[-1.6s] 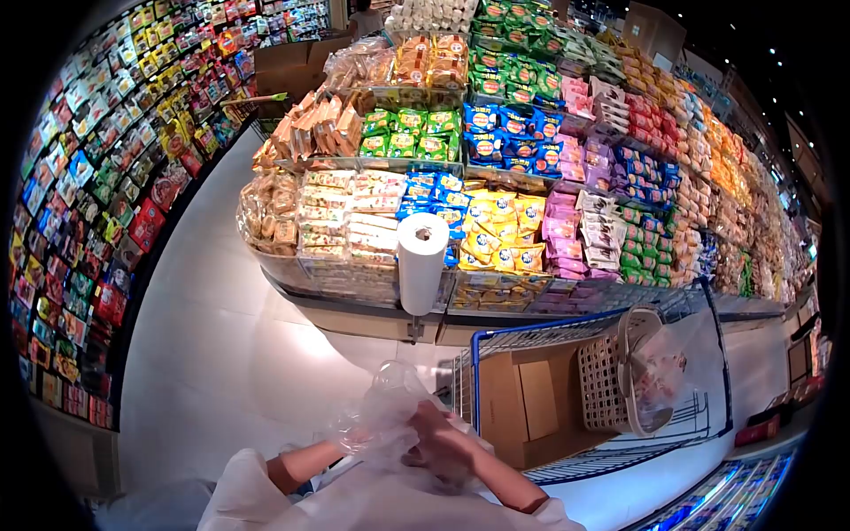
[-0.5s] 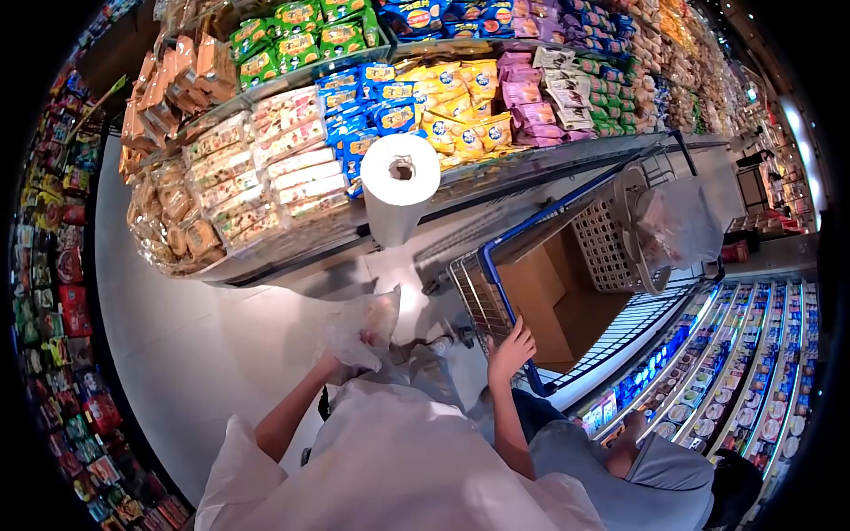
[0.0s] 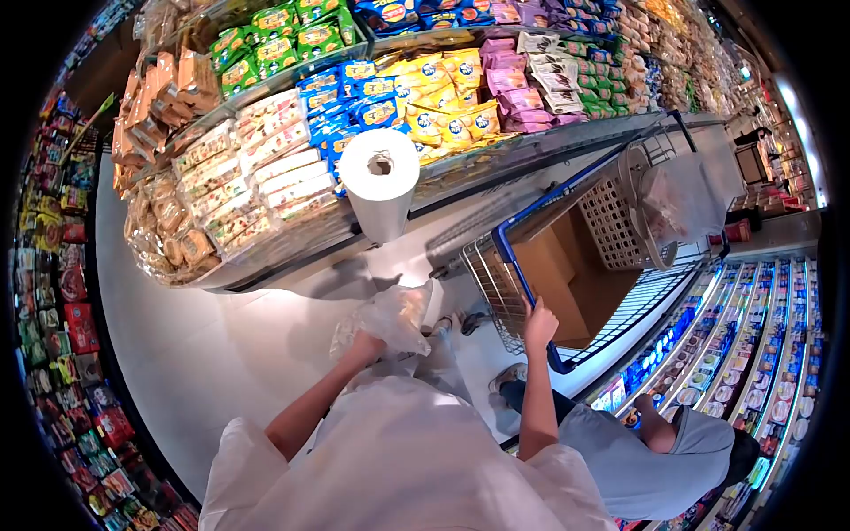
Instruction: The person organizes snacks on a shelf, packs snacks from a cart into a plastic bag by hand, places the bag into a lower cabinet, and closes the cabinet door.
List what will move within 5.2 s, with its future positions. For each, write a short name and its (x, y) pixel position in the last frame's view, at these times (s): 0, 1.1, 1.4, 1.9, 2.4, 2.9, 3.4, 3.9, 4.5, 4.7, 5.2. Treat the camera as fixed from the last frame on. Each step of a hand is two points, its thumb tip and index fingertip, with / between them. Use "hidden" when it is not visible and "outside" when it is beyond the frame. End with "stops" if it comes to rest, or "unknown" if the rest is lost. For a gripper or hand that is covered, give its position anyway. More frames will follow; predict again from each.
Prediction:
small clear plastic bag of snacks: (394, 319) (519, 278) (511, 270) (516, 282) (513, 270) (489, 252) (471, 241) (500, 254) (497, 254) (494, 242) (479, 232)
metal shopping cart with blue handle: (595, 252) (564, 231) stops
light wooden cabinet door: (441, 214) (441, 214) (441, 214) (454, 204) (435, 265) (398, 275) (435, 256) stops
left hand: (392, 335)/(390, 323) (512, 300)/(510, 287) (510, 226)/(511, 225) (489, 192)/(487, 195) (465, 284)/(461, 282) (420, 303)/(416, 301) (477, 255)/(492, 251) (500, 251)/(493, 255) (493, 249)/(488, 247) (489, 240)/(487, 237) (487, 229)/(484, 229)
right hand: (526, 297)/(538, 307) (540, 270)/(551, 246) (505, 277)/(508, 273) (520, 290)/(521, 287) (522, 280)/(522, 280) (496, 253)/(490, 250) (471, 247)/(467, 243) (495, 232)/(489, 231) (516, 246)/(512, 248) (490, 257)/(487, 256) (484, 232)/(470, 232)

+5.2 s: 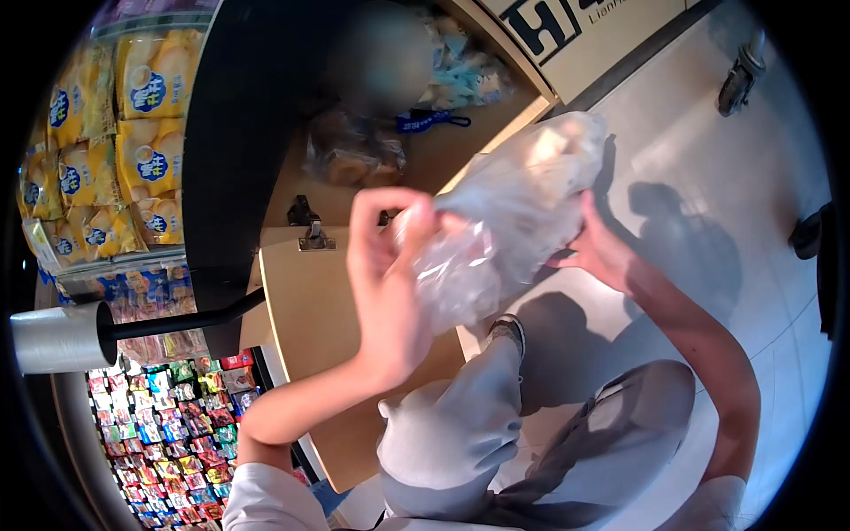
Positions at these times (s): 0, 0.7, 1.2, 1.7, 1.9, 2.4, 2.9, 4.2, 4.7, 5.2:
small clear plastic bag of snacks: (511, 206) (340, 171) (362, 142) hidden hidden hidden hidden hidden hidden hidden
left hand: (427, 207)/(428, 208) (378, 201)/(311, 154) (332, 115)/(312, 120) (346, 125)/(333, 123) (395, 156)/(385, 151) unknown
right hand: (582, 187)/(551, 194) (346, 142)/(356, 132) (359, 161)/(375, 129) (357, 142)/(351, 113) (465, 242)/(467, 232) unknown

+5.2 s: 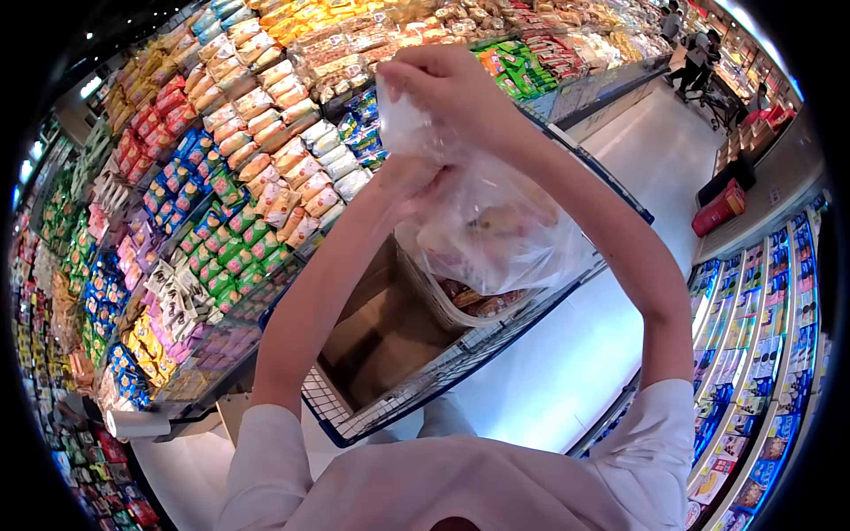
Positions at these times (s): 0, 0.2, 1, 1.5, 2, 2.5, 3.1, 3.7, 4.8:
large clear plastic bag of snacks: (489, 219) (425, 248) (220, 517) (227, 500) (208, 467) (213, 448) (267, 418) (274, 405) (283, 408)
left hand: (463, 147)/(460, 121) (393, 161)/(398, 126) (189, 512)/(179, 500) (200, 515)/(197, 511) (207, 480)/(202, 475) (217, 453)/(212, 445) (264, 426)/(263, 418) (270, 410)/(265, 405) (268, 409)/(262, 406)
right hand: (381, 73)/(393, 91) (316, 62)/(328, 88) (226, 491)/(226, 482) (202, 474)/(207, 479) (267, 487)/(274, 487) (263, 458)/(266, 457) (275, 423)/(267, 411) (274, 402)/(276, 403) (313, 403)/(313, 405)

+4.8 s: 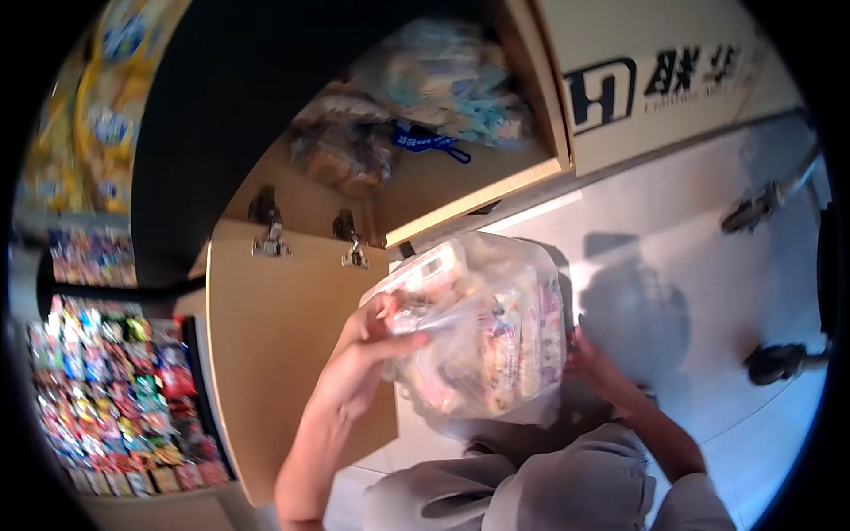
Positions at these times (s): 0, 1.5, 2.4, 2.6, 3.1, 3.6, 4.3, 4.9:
light wooden cabinet door: (282, 352) (282, 352) (282, 352) (282, 352) (282, 352) (337, 393) (415, 186) (409, 162)
large clear plastic bag of snacks: (475, 332) (364, 124) hidden hidden (336, 140) (330, 130) hidden hidden
left hand: (428, 344)/(403, 318) (279, 155)/(275, 149) (378, 84)/(370, 80) (330, 103)/(328, 104) (235, 486)/(204, 481) outside/(366, 529) (549, 146)/(465, 124) (520, 72)/(458, 67)
right hand: (572, 335)/(558, 337) (397, 60)/(445, 36) (385, 73)/(396, 56) (360, 129)/(361, 83) (350, 125)/(334, 91) (344, 133)/(320, 82) (619, 188)/(618, 186) (519, 153)/(524, 128)

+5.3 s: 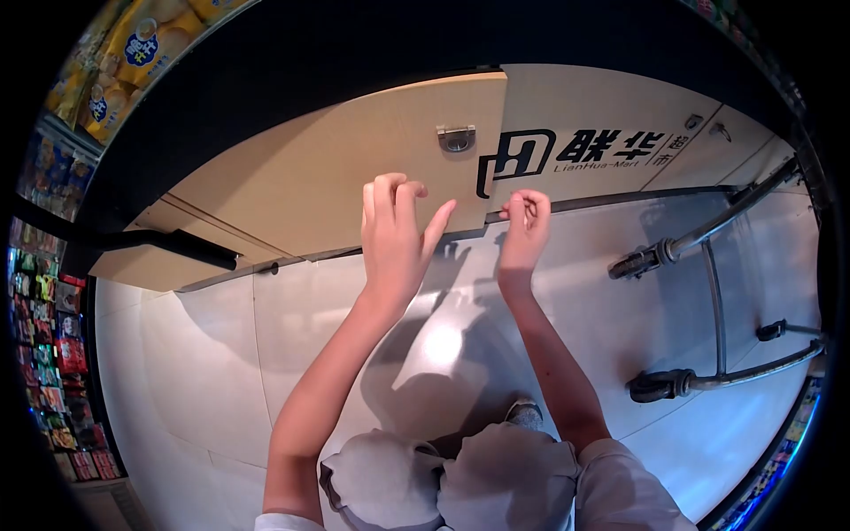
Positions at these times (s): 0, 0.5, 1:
left hand: (447, 208)/(421, 194) (465, 289)/(454, 282) unknown
right hand: (509, 197)/(508, 193) (473, 281)/(469, 286) unknown

